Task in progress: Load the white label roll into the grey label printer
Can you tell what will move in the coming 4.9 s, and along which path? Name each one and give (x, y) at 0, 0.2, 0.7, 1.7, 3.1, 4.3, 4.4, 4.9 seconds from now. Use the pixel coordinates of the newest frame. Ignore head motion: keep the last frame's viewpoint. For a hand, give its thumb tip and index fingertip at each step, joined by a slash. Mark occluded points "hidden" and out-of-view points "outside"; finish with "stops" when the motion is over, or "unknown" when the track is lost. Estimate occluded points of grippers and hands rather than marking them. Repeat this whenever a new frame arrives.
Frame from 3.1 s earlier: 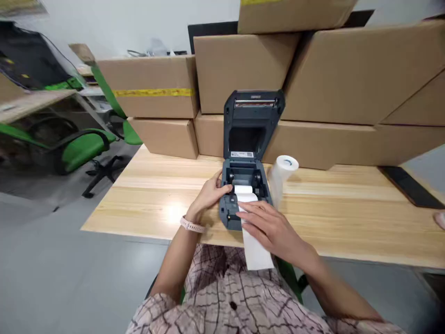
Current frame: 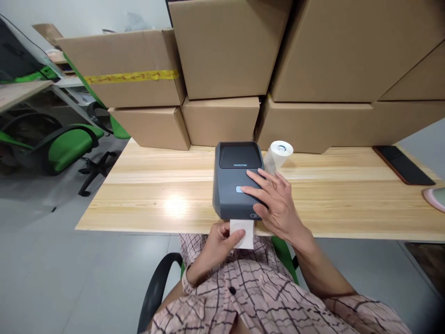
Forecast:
grey label printer lid: (238, 178) (238, 176) (247, 135) (241, 105) stops
small narrow white paper roll: (238, 184) (238, 184) (238, 184) (235, 180) (292, 172) stops
large wide white label roll: (278, 156) (278, 156) (278, 156) (278, 156) (277, 154) (234, 168) stops
left hand: (247, 229)/(245, 236) (239, 226)/(235, 243) (217, 175)/(211, 160) (221, 178)/(212, 148) (224, 176)/(217, 150) stops
right hand: (251, 202)/(240, 189) (242, 204)/(238, 192) (275, 152)/(288, 97) (236, 178)/(228, 175) (277, 161)/(272, 145) (239, 200)/(226, 188) (246, 219)/(229, 203) (239, 223)/(227, 196)

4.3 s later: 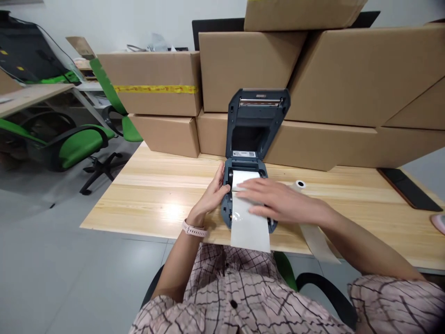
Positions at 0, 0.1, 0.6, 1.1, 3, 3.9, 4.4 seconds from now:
grey label printer lid: (254, 122) (254, 122) (254, 122) (254, 122) hidden (248, 189) (250, 189)
left hand: (232, 186)/(223, 160) (232, 186)/(224, 160) (232, 186)/(226, 160) (233, 186)/(226, 161) (237, 216)/(217, 185) (238, 204)/(219, 179) (239, 234)/(236, 255)
right hand: (249, 211)/(235, 198) (255, 231)/(238, 213) (248, 235)/(235, 207) (253, 260)/(235, 216) unknown

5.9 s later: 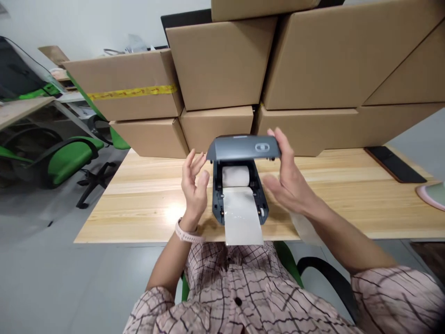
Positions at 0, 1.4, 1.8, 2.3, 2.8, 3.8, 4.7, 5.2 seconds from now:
grey label printer lid: (243, 148) (237, 116) (237, 116) (237, 116) (237, 116) (237, 116) (237, 116) (241, 177)
small narrow white paper roll: (289, 177) (289, 177) (289, 177) (289, 177) (238, 177) (235, 183) stops
large wide white label roll: (236, 176) (272, 152) (266, 156) (265, 159) stops
left hand: (207, 173)/(196, 152) (220, 185)/(218, 161) (221, 186)/(217, 161) (221, 185)/(219, 160) (221, 185)/(218, 160) (225, 182)/(218, 160) (214, 166)/(220, 162) (197, 194)/(199, 172)
right hand: (262, 179)/(276, 127) (279, 165)/(258, 125) (267, 164)/(256, 139) (290, 178)/(280, 166) (235, 183)/(225, 172) (239, 236)/(232, 210) (281, 97)/(274, 80) (274, 191)/(248, 173)

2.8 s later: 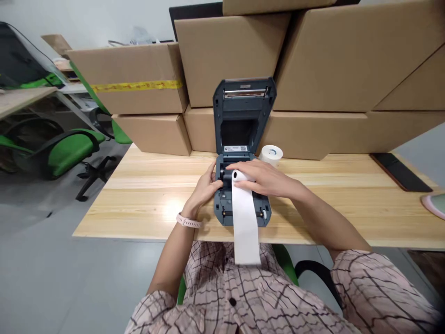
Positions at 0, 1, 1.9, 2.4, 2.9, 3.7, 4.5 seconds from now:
grey label printer lid: (243, 114) (243, 114) (243, 114) (244, 177) (240, 184) (241, 183) (248, 145)
left hand: (222, 184)/(221, 159) (227, 181)/(221, 159) (217, 164)/(222, 161) (199, 192)/(202, 170) (227, 215)/(239, 199) (243, 236)/(232, 257) (219, 174)/(214, 159)
right hand: (238, 183)/(228, 171) (240, 237)/(234, 210) (291, 96)/(285, 78) (279, 194)/(253, 174) (264, 206)/(245, 195) (260, 211)/(243, 195) (276, 160)/(269, 107)

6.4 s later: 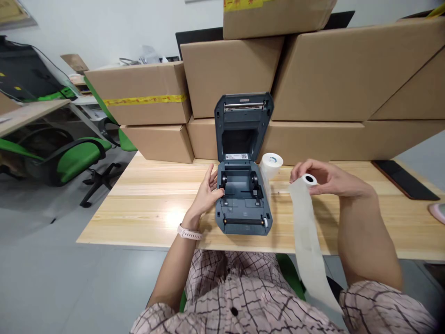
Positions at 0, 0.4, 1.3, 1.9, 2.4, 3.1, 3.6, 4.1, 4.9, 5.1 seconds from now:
large wide white label roll: (270, 167) (270, 167) (267, 162) (237, 184) stops
left hand: (226, 189)/(211, 162) (226, 189)/(214, 163) (226, 189)/(217, 162) (224, 190)/(216, 162) (226, 189)/(219, 163) (226, 188)/(220, 165) (226, 188)/(220, 165) (227, 188)/(220, 165) (215, 175)/(218, 165) (206, 172)/(210, 165)
right hand: (305, 190)/(301, 178) (300, 189)/(291, 174) (259, 179)/(251, 162) (236, 196)/(232, 178) (243, 247)/(232, 217) (228, 250)/(227, 215) (229, 249)/(225, 215) (229, 249)/(225, 215) (282, 116)/(278, 89) (284, 79)/(252, 96)

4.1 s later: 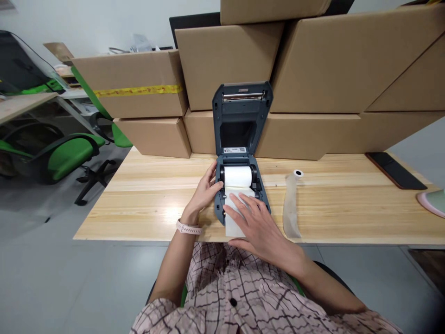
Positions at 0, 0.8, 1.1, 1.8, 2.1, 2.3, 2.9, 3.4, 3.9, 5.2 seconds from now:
grey label printer lid: (241, 117) (241, 117) (242, 120) (239, 185) (238, 183) (238, 186) (239, 185) (238, 187) (240, 185) (238, 126)
left hand: (225, 181)/(218, 159) (213, 168)/(216, 159) (204, 166)/(208, 159) (233, 211)/(242, 194) (232, 211)/(242, 195) (210, 224)/(221, 217) (229, 228)/(232, 248) (231, 221)/(214, 195) (228, 219)/(213, 194) (226, 182)/(219, 157)
right hand: (228, 241)/(224, 208) (282, 104)/(277, 77) (284, 67)/(250, 87) (241, 187)/(229, 174) (239, 193)/(230, 173) (241, 191)/(234, 171) (246, 195)/(239, 190) (237, 220)/(235, 195) (262, 214)/(264, 184) (246, 74)/(247, 36)

